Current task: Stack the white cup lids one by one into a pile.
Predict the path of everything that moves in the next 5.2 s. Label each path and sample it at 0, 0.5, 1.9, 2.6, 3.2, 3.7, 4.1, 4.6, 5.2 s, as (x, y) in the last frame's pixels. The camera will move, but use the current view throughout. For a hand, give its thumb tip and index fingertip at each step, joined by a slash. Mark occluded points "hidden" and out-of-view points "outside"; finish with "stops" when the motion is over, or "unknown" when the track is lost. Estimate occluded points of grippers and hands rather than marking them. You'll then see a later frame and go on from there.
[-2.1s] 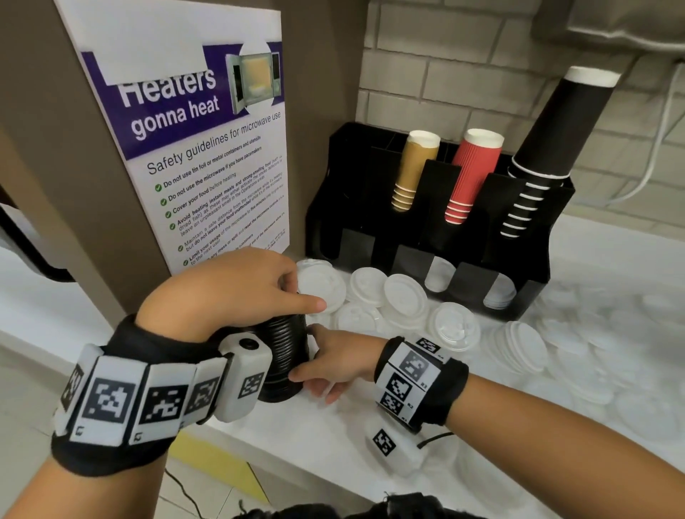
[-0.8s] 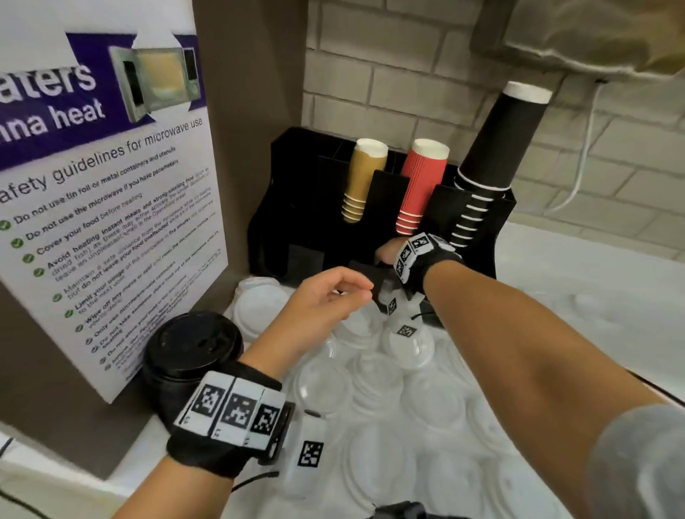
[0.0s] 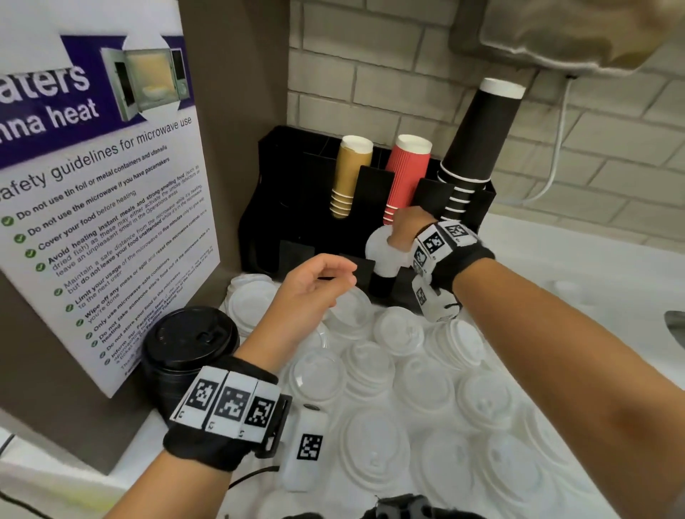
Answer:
stack of white lids: (385, 249) (356, 278) (271, 229) (278, 223) (358, 298) (365, 303) (325, 268) (316, 263) (360, 310)
white cup lid: (317, 375) (317, 375) hidden (312, 274) (376, 289) hidden hidden hidden hidden
white cup lid: (375, 445) (375, 445) (375, 445) (375, 445) (375, 445) (375, 445) (375, 445) (363, 415) (376, 305)
left hand: (351, 276)/(360, 267) (334, 247)/(367, 249) (266, 183)/(285, 180) (279, 178)/(292, 178) (362, 256)/(370, 244) (373, 267)/(380, 254) (331, 234)/(328, 220) (321, 231)/(323, 222) (363, 271)/(383, 264)
right hand: (391, 232)/(396, 225) (384, 279)/(366, 268) (334, 431)/(276, 400) (300, 285)/(321, 245) (366, 304)/(387, 258) (362, 316)/(380, 261) (366, 447)/(336, 381) (376, 451)/(337, 385) (372, 334)/(379, 266)

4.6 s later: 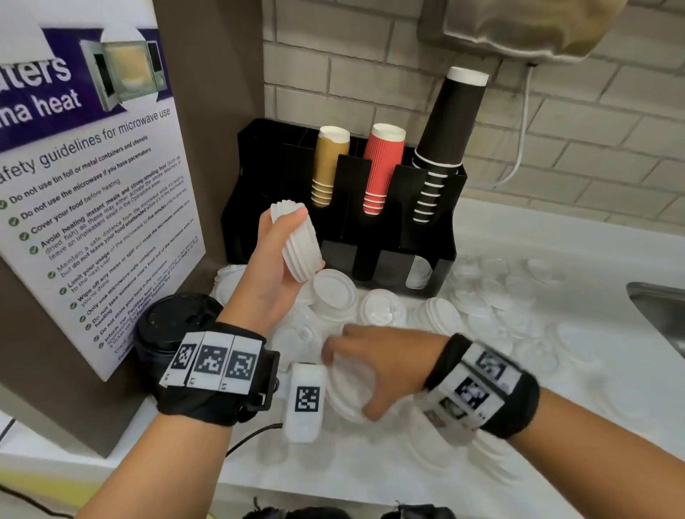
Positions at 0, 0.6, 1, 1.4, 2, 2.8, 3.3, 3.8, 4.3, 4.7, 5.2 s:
stack of white lids: (298, 242) (340, 284) (338, 286) (308, 269) (309, 263) (298, 261) (324, 277) (331, 279) (295, 251) stops
white cup lid: (351, 387) (358, 280) hidden hidden hidden hidden hidden hidden hidden hidden hidden
white cup lid: (353, 344) (353, 344) (353, 344) (355, 313) (354, 323) hidden hidden hidden hidden hidden hidden
white cup lid: hidden hidden hidden (350, 355) (350, 355) (355, 327) (357, 275) hidden hidden hidden hidden
small white lid: (334, 290) (334, 290) (334, 290) (334, 290) (334, 290) (334, 290) (334, 290) (334, 290) (334, 290) (345, 342) (349, 344)
left hand: (302, 213)/(304, 207) (343, 248)/(362, 243) (339, 248)/(357, 251) (308, 238)/(317, 237) (296, 233)/(315, 226) (297, 235)/(305, 230) (329, 247)/(338, 243) (333, 251)/(341, 242) (289, 225)/(294, 213) stops
right hand: (363, 417)/(324, 361) (354, 307)/(357, 244) (341, 311)/(348, 247) (348, 335)/(340, 292) (354, 348)/(339, 310) (360, 349)/(339, 302) (348, 296)/(365, 243) (337, 298)/(346, 233) (337, 325)/(323, 308) (356, 360)/(346, 354) (324, 317)/(323, 281)

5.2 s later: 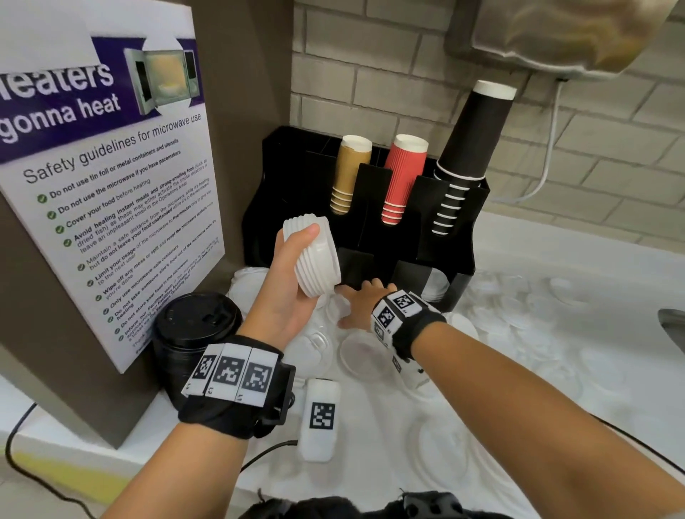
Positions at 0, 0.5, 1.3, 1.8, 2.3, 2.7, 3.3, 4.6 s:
stack of white lids: (315, 255) (319, 266) (309, 259) (234, 216) (238, 222) (247, 226) (264, 234) (236, 216)
white cup lid: (338, 309) (362, 261) hidden hidden hidden hidden hidden hidden
white cup lid: hidden hidden hidden (255, 290) (251, 294) (300, 227) (289, 228) hidden
left hand: (312, 229)/(314, 219) (328, 237)/(324, 229) (313, 236)/(317, 221) (235, 191)/(250, 185) (239, 193)/(250, 184) (257, 194)/(247, 188) (274, 209)/(265, 194) (246, 193)/(234, 171)
right hand: (337, 325)/(337, 288) (366, 256)/(347, 231) (334, 264)/(335, 219) (272, 362)/(255, 340) (253, 314)/(235, 274) (305, 230)/(304, 198) (287, 239)/(286, 190) (251, 356)/(250, 322)

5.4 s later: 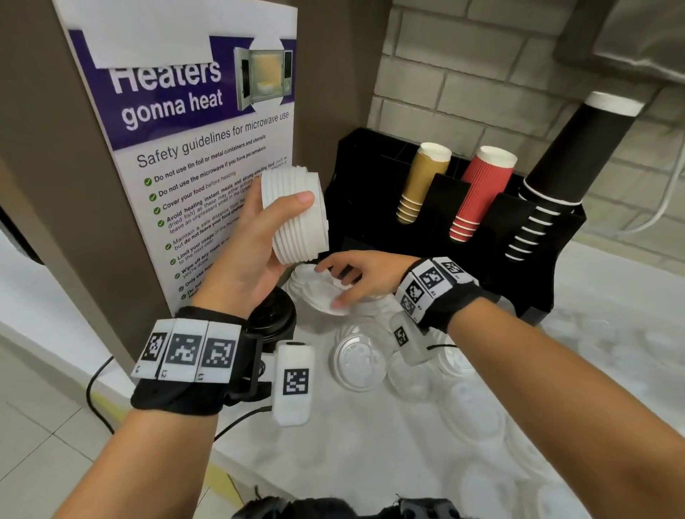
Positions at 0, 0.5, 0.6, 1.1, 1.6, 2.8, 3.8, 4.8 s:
stack of white lids: (295, 215) (291, 215) (292, 215) (302, 212) (296, 214) (390, 270) (337, 226) (337, 227)
white cup lid: (324, 290) hidden hidden hidden (325, 283) (412, 272) hidden hidden
small white lid: hidden hidden hidden hidden hidden hidden (341, 322) (328, 300)
left hand: (305, 196)/(300, 172) (303, 198)/(298, 173) (306, 196)/(301, 172) (317, 194)/(310, 172) (314, 197)/(303, 172) (408, 260)/(395, 225) (350, 210)/(340, 181) (354, 211)/(342, 183)
right hand: (331, 304)/(316, 272) (291, 307)/(292, 269) (295, 307)/(296, 268) (300, 295)/(307, 265) (324, 298)/(309, 264) (406, 286)/(417, 231) (355, 354)/(330, 295) (376, 364)/(336, 325)

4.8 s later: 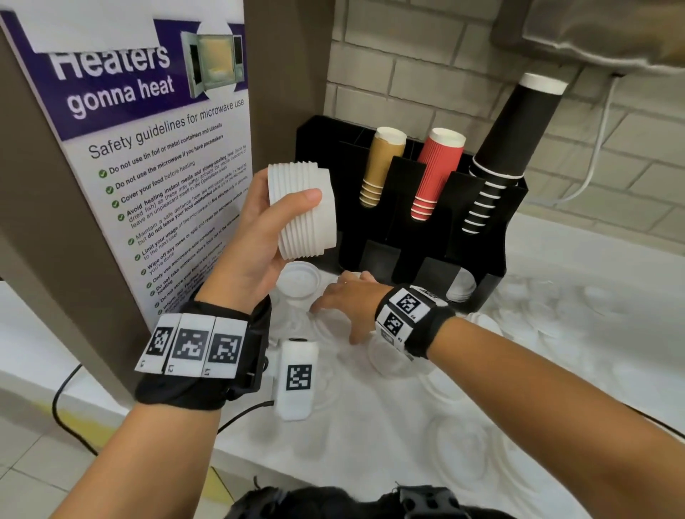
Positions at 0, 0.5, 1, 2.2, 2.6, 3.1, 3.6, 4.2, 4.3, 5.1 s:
stack of white lids: (303, 210) (323, 226) (386, 269) (365, 258) (361, 250) (357, 224) (359, 235) (383, 271) (390, 279) (396, 285)
white cup lid: (334, 319) (359, 267) (413, 273) hidden hidden hidden hidden hidden hidden hidden
small white lid: hidden hidden hidden (426, 321) (412, 309) (371, 326) stops
white cup lid: hidden hidden hidden hidden hidden (417, 319) (418, 304) (461, 266) (456, 267) (446, 257)
left hand: (318, 191)/(304, 168) (336, 209)/(324, 183) (402, 261)/(388, 228) (342, 235)/(360, 235) (338, 228)/(354, 229) (331, 202)/(351, 203) (338, 212)/(353, 209) (369, 240)/(379, 242) (371, 241)/(390, 249) (383, 258)/(392, 249)
right hand: (352, 342)/(310, 310) (358, 279)/(358, 241) (413, 284)/(421, 244) (408, 317)/(431, 291) (399, 325)/(410, 296) (381, 277)/(393, 277) (414, 318)/(410, 285) (466, 270)/(464, 249) (460, 274)/(459, 250) (455, 266)/(455, 235)

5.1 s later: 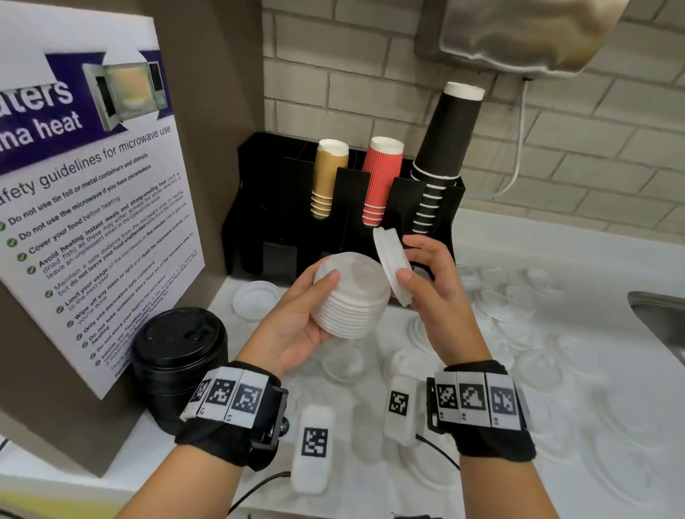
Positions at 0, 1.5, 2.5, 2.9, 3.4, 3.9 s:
stack of white lids: (350, 295) (344, 283) (354, 303) (361, 289) (370, 276) (357, 271)
white cup lid: (409, 365) (402, 352) (355, 279) hidden hidden hidden
white cup lid: (431, 462) (431, 462) (431, 462) (431, 462) (423, 445) (414, 355)
left hand: (333, 272)/(343, 260) (336, 275)/(335, 244) (352, 313)/(358, 265) (347, 282)/(355, 255) (366, 271)/(359, 242) (350, 271)/(345, 239)
right hand: (400, 272)/(399, 241) (408, 373)/(396, 328) (360, 291)/(357, 259) (400, 257)/(398, 249) (437, 490)/(403, 393) (413, 392)/(404, 323)

